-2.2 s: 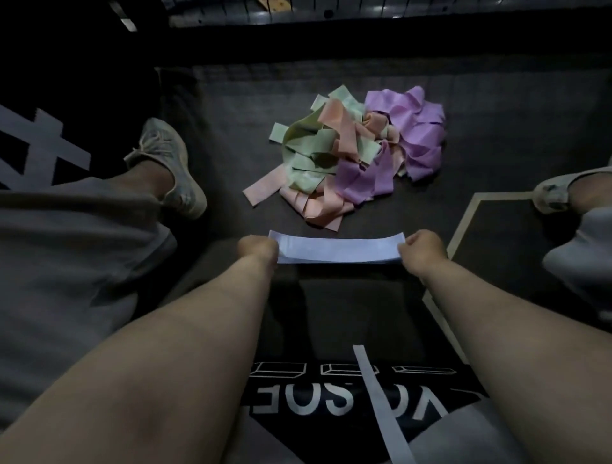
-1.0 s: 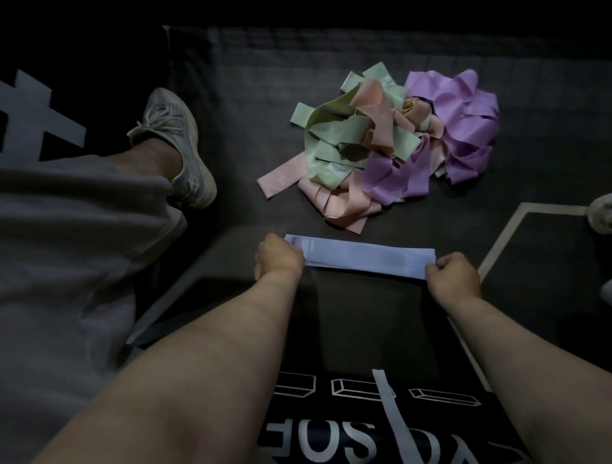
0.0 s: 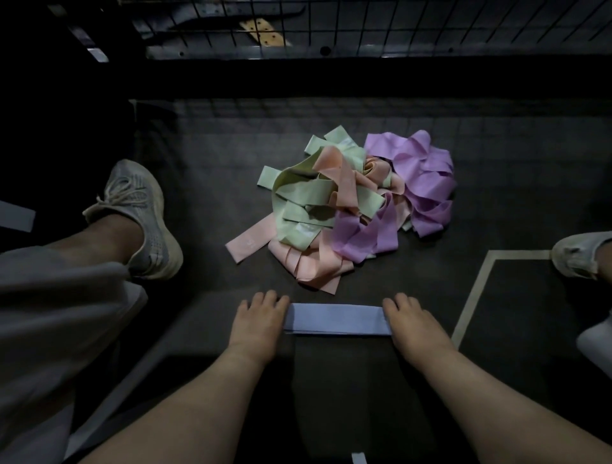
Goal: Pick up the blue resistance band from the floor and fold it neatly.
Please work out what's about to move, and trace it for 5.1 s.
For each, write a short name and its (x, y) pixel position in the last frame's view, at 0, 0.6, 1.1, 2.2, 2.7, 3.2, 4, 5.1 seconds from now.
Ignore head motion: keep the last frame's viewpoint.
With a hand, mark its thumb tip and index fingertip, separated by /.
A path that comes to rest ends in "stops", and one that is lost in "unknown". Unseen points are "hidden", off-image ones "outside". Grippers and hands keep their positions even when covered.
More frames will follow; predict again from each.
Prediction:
pile of pink, green and purple bands: (352, 201) (352, 201) (352, 201) (342, 184) (369, 172) (359, 182) (368, 177) (367, 187)
left hand: (278, 324)/(286, 290) (263, 315)/(255, 308) (349, 268)/(320, 216) (241, 172)/(235, 176) (328, 159)/(324, 156) (329, 226)/(339, 205) (315, 187)/(313, 190) (258, 307)/(250, 307)
right hand: (397, 330)/(382, 301) (399, 321)/(406, 322) (365, 234)/(395, 198) (388, 192)/(395, 183) (471, 161)/(462, 162) (357, 212)/(377, 192) (431, 189)/(428, 181) (402, 318)/(413, 323)

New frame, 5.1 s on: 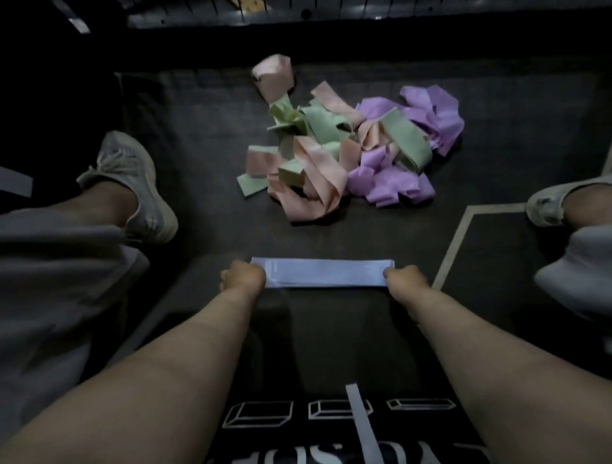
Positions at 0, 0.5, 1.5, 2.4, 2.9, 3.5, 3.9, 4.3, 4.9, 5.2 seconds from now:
stack of blue resistance bands: (323, 273) (322, 273) (325, 261) (326, 264) (318, 269) (373, 274) (396, 268) (393, 269) (378, 272) (378, 276)
left hand: (251, 267)/(244, 269) (261, 273)/(252, 273) (270, 275)/(266, 265) (263, 267)/(263, 261) (269, 269)/(258, 258) (353, 266)/(332, 253) (397, 266)/(370, 252) (377, 261)/(375, 262) (348, 278)/(341, 262) (347, 286)/(343, 272)
right hand: (385, 272)/(397, 277) (377, 267)/(390, 275) (381, 269)/(381, 257) (390, 272)/(384, 263) (361, 264)/(377, 243) (384, 270)/(404, 266) (394, 271)/(408, 268) (398, 258)/(398, 266) (387, 274)/(405, 264) (383, 286)/(395, 266)

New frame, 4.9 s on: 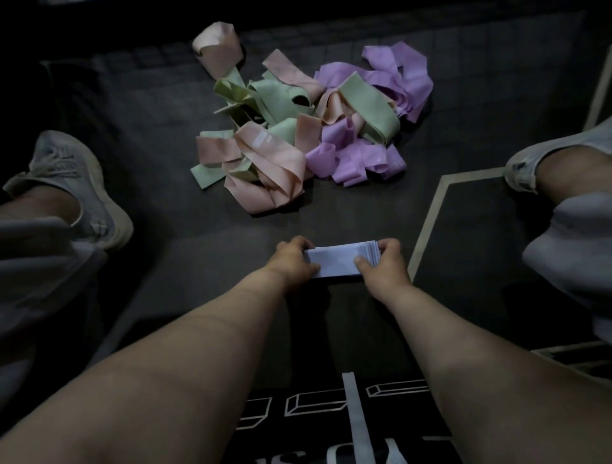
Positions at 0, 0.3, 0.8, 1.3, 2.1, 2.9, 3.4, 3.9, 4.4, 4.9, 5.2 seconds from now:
stack of blue resistance bands: (341, 259) (342, 264) (338, 279) (307, 217) hidden (194, 101) (255, 42) outside (283, 17) (281, 22) (282, 29)
left hand: (317, 265)/(311, 248) (317, 273)/(311, 259) (310, 288)/(315, 272) (271, 220)/(267, 193) unknown
right hand: (359, 257)/(377, 245) (354, 270)/(367, 247) (350, 292)/(353, 271) (327, 226)/(328, 220) unknown

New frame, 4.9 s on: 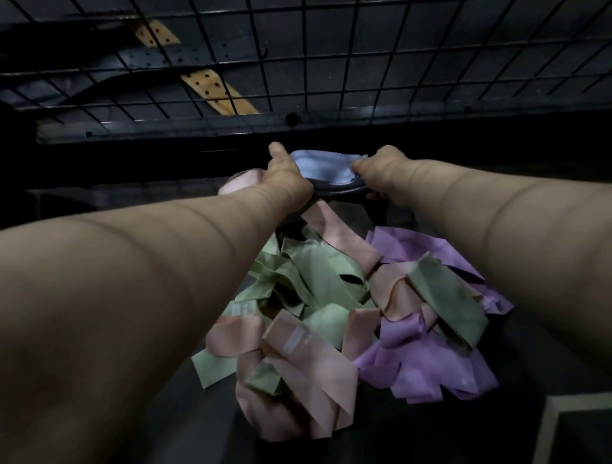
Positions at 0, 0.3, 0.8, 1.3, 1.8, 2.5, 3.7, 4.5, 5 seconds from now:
stack of blue resistance bands: (329, 171) (330, 181) (338, 191) (332, 190) (324, 195) (313, 193) (338, 192) stops
pink resistance band: (242, 182) (242, 182) (242, 182) (242, 182) (255, 193) (233, 289) (254, 264) stops
left hand: (304, 181)/(277, 152) (308, 191)/(282, 166) (320, 195)/(290, 178) (312, 203)/(289, 172) (254, 220)/(236, 187) (253, 270)/(232, 280) (324, 212)/(317, 171) (315, 207)/(321, 166) (310, 212)/(315, 172)
right hand: (355, 162)/(360, 173) (353, 179)/(362, 188) (355, 180)/(366, 181) (354, 183)/(369, 175) (350, 176)/(371, 166) (344, 195)/(358, 173) (358, 176)/(372, 169) (346, 222)/(358, 180) (357, 226)/(356, 183)

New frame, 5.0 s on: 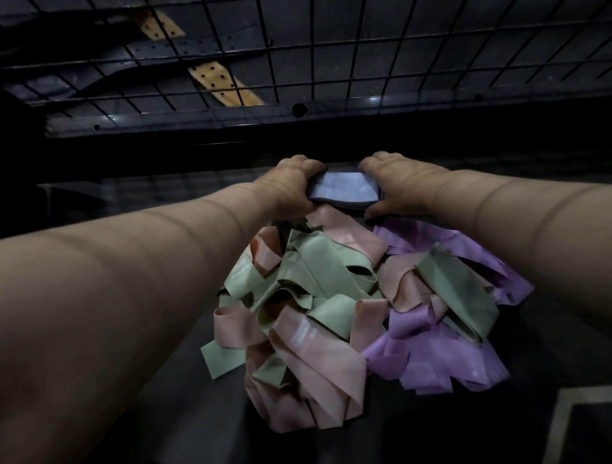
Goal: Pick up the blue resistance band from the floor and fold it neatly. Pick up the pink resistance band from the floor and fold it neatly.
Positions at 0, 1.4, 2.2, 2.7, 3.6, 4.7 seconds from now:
stack of blue resistance bands: (344, 188) (332, 186) stops
pink resistance band: (265, 248) (265, 248) (218, 274) hidden hidden hidden
left hand: (318, 204)/(323, 164) (323, 201)/(307, 150) (236, 222)/(228, 221) unknown
right hand: (365, 218)/(364, 175) (350, 212)/(350, 155) (339, 265)/(326, 241) unknown

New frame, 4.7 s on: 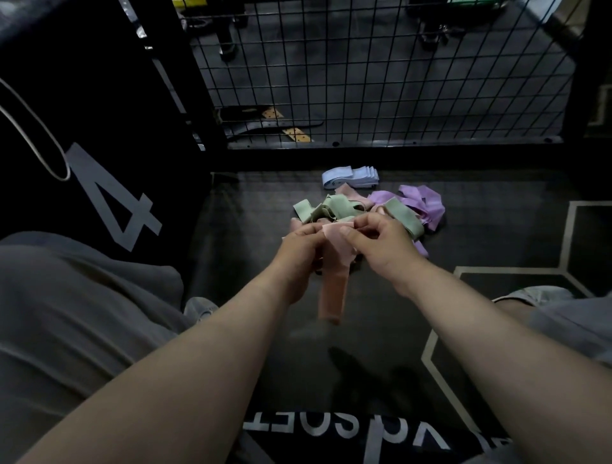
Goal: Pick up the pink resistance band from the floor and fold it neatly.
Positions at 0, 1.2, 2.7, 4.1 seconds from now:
pink resistance band: (336, 268) (359, 298) (346, 305) (343, 318)
pink resistance band: (362, 226) (362, 226) (362, 226) (358, 201)
left hand: (335, 230)/(339, 229) (299, 286)/(296, 285) (295, 299)/(297, 300) (358, 208)/(355, 216)
right hand: (344, 228)/(349, 229) (399, 293)/(401, 291) (401, 310)/(396, 306) (360, 189)/(356, 182)

